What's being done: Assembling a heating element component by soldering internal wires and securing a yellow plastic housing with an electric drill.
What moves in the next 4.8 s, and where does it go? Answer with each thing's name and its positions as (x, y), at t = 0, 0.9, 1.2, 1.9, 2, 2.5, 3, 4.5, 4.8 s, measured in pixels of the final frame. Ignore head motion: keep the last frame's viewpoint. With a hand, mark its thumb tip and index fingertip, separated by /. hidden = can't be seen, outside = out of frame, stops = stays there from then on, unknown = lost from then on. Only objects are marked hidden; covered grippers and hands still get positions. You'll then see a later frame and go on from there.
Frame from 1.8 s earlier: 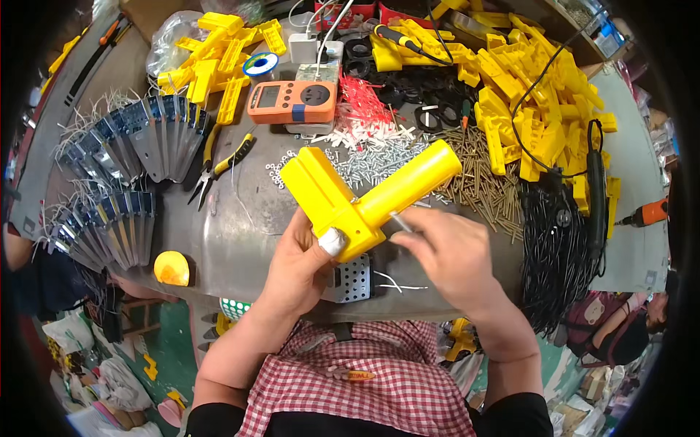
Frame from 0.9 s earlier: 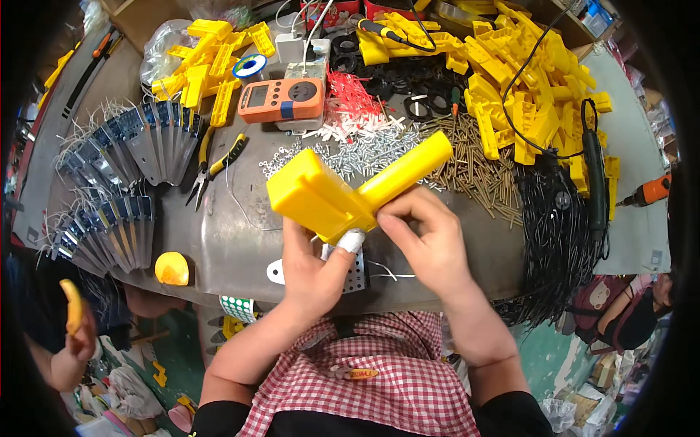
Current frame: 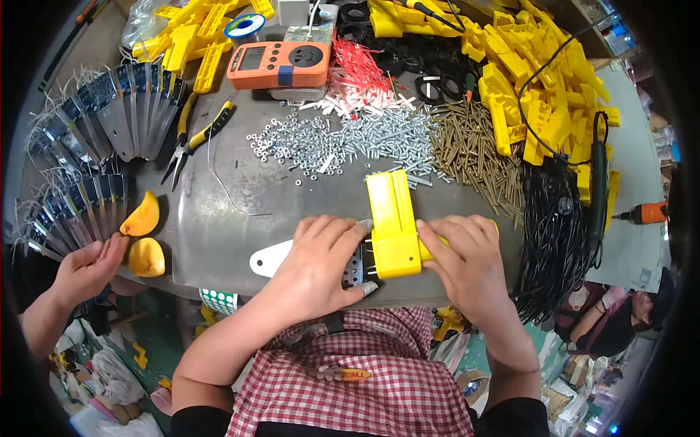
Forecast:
yellow T-shaped plastic housing: (400, 240) (385, 251) (388, 255) (395, 263) (395, 263) (395, 263) (395, 263) (395, 263) (395, 251)
metal heating plate with perforated guard: (351, 268) (326, 265) (332, 272) (339, 283) (335, 284) (321, 273) (337, 285) (343, 255) (333, 253)
dark green electric screwdriver: (599, 188) (603, 182) (610, 183) (523, 254) (515, 252) (505, 254) (500, 254) (516, 257) (512, 265)
left hand: (358, 284)/(366, 228) (346, 283)/(343, 230) (351, 290)/(353, 238) (354, 299)/(361, 247) (352, 299)/(358, 247) (302, 213)/(299, 189) (327, 264)/(326, 259) (347, 261)/(350, 231) (356, 275)/(344, 212)
right hand: (433, 268)/(426, 231) (585, 206)/(599, 194) (598, 203)/(610, 191) (553, 247)/(539, 216) (546, 247)/(533, 217) (540, 249)/(528, 216) (538, 248)/(526, 217) (558, 254)/(549, 220) (550, 263)/(541, 229)

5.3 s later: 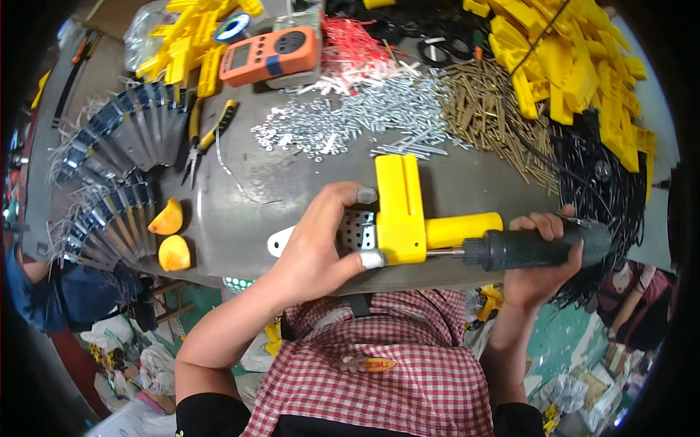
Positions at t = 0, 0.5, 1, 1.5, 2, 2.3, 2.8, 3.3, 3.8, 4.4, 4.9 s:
yellow T-shaped plastic housing: (407, 228) (407, 228) (407, 228) (407, 228) (407, 228) (407, 228) (389, 223) (382, 247) (384, 276) stops
metal heating plate with perforated guard: (352, 234) (334, 241) (330, 231) (328, 230) (336, 227) (321, 227) (326, 237) (325, 245) (278, 260) stops
dark green electric screwdriver: (536, 247) (532, 247) (531, 250) (527, 250) (534, 254) (530, 247) (640, 147) stops
black power cord with plug: hidden hidden hidden hidden hidden hidden hidden (592, 222) (653, 222) (558, 169) (549, 166)
left hand: (371, 245)/(360, 195) (317, 192)/(322, 183) (346, 268)/(338, 267) (347, 270)/(350, 257) (350, 271)/(356, 254) (334, 263)/(331, 259) (324, 264)/(316, 228) (302, 233)/(303, 209) (475, 333)/(516, 286) (328, 149)/(327, 132) (353, 193)/(352, 181)
right hand: (580, 245)/(571, 204) (574, 245)/(565, 202) (575, 244)/(564, 210) (570, 245)/(559, 217) (575, 252)/(566, 220) (578, 251)/(563, 210) (616, 177)/(623, 178) (585, 217)/(594, 214) (653, 185)/(653, 164) (450, 151)/(434, 143) (429, 213)/(427, 198)

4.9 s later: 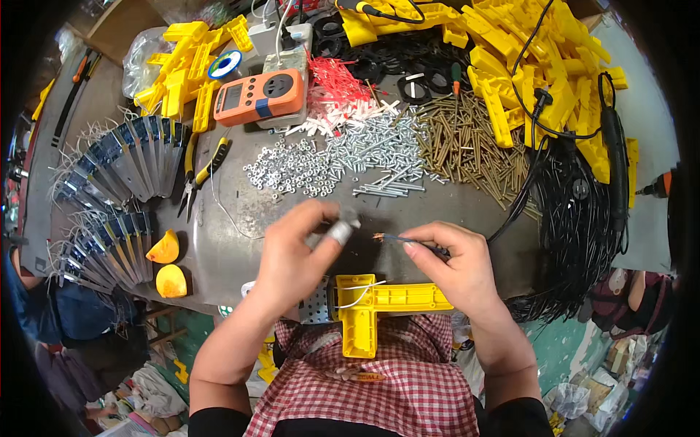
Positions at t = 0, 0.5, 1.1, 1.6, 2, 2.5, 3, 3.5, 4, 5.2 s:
white insulating sleeve: (354, 223) (386, 253) (368, 239) (392, 292) (381, 258) (396, 243) (409, 231) (397, 215) (421, 249) (390, 270)
left hand: (338, 229)/(338, 219) (378, 263)/(385, 247) (347, 242)/(346, 233) (387, 297)/(389, 283) (371, 263)/(369, 249) (373, 270)/(375, 243) (388, 232)/(398, 213) (350, 126)/(361, 113) (375, 250)/(389, 239) (374, 256)/(373, 241)
right hand: (409, 247)/(407, 233) (403, 252)/(398, 254) (402, 253)/(403, 243) (403, 258)/(404, 249) (396, 268)/(397, 257) (402, 272)/(393, 235) (415, 236)/(401, 203) (415, 210)/(402, 212) (416, 226)/(402, 228) (404, 259)/(401, 227)

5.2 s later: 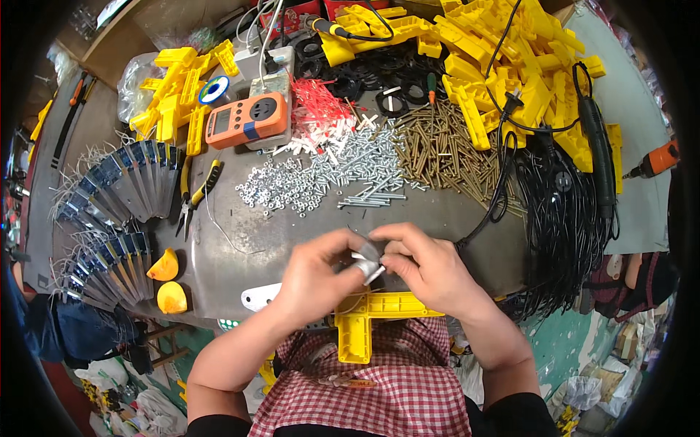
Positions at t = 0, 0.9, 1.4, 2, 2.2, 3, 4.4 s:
black power cord with plug: (499, 197) (500, 196) (507, 192) (504, 197) (500, 196) (494, 206) (476, 208)
white insulating sleeve: (359, 257) (377, 258) hidden hidden hidden hidden hidden
small indicator light with red wires: hidden hidden hidden (355, 194) (358, 204) (337, 235) (352, 315)
left hand: (359, 262)/(358, 248) (346, 265)/(350, 252) (312, 153)/(305, 146) (339, 210)/(338, 198) (345, 215)/(345, 206) (328, 254)/(326, 239) (348, 283)/(344, 276)
right hand: (388, 263)/(382, 232) (369, 274)/(362, 237) (385, 225)/(380, 234) (366, 201)/(366, 186) (365, 207)/(368, 206) (383, 270)/(389, 265) (372, 273)/(374, 262)

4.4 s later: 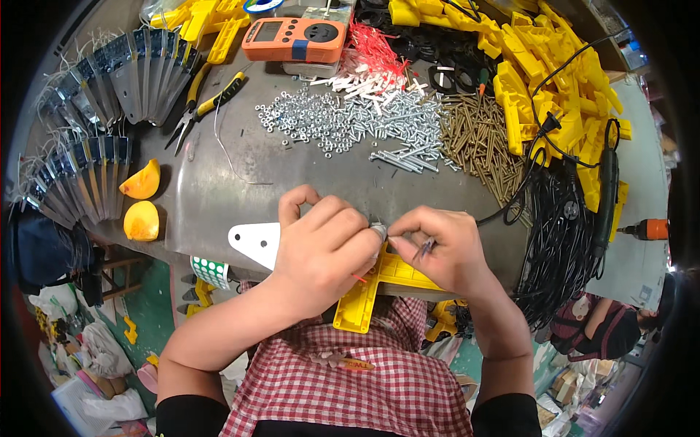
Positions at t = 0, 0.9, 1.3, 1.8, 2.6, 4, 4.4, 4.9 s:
small indicator light with red wires: (362, 280) hidden hidden hidden (351, 201) (353, 194) stops
left hand: (363, 243)/(365, 234) (356, 223)/(359, 208) (357, 228)/(354, 183) (346, 223)/(370, 169) (358, 210)/(342, 142) (345, 235)/(359, 220) (344, 239)/(366, 204) (359, 240)/(363, 224)
right hand: (393, 238)/(399, 226) (387, 217)/(389, 206) (381, 216)/(383, 210) (387, 221)/(385, 214) (384, 203)/(383, 186) (391, 252)/(396, 241) (383, 246)/(395, 235) (411, 197)/(412, 179)

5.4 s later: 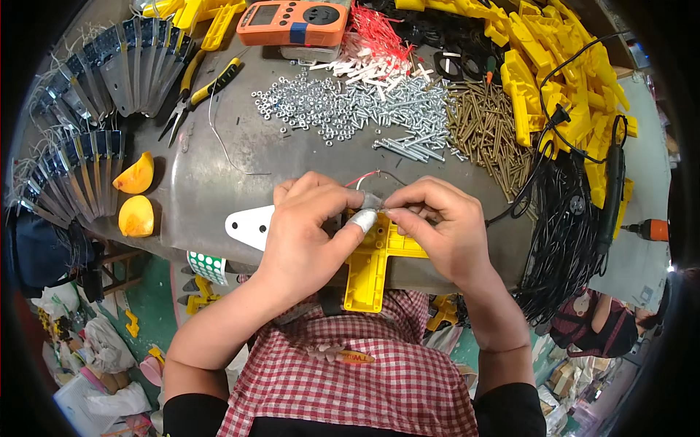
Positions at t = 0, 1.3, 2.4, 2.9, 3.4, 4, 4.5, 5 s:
black power cord with plug: (523, 194) (530, 192) (526, 189) (549, 153) stops
black and yellow soldering iron: hidden outside outside outside (526, 73) (493, 59) stops
strand of solder wire: (221, 145) (221, 145) (221, 145) (322, 153) (370, 161) (370, 159) (373, 159) (370, 197)
left hand: (360, 223)/(357, 206) (362, 221)/(361, 162) (265, 181)/(275, 138) (279, 167)/(302, 144) (335, 159)/(339, 103) (337, 159)/(341, 98) (344, 161)/(347, 104) (345, 194)/(341, 142)
right hand: (390, 215)/(391, 203) (396, 214)/(392, 203) (404, 199)/(402, 189) outside (549, 51)/(526, 41) (511, 35)/(486, 36) stops

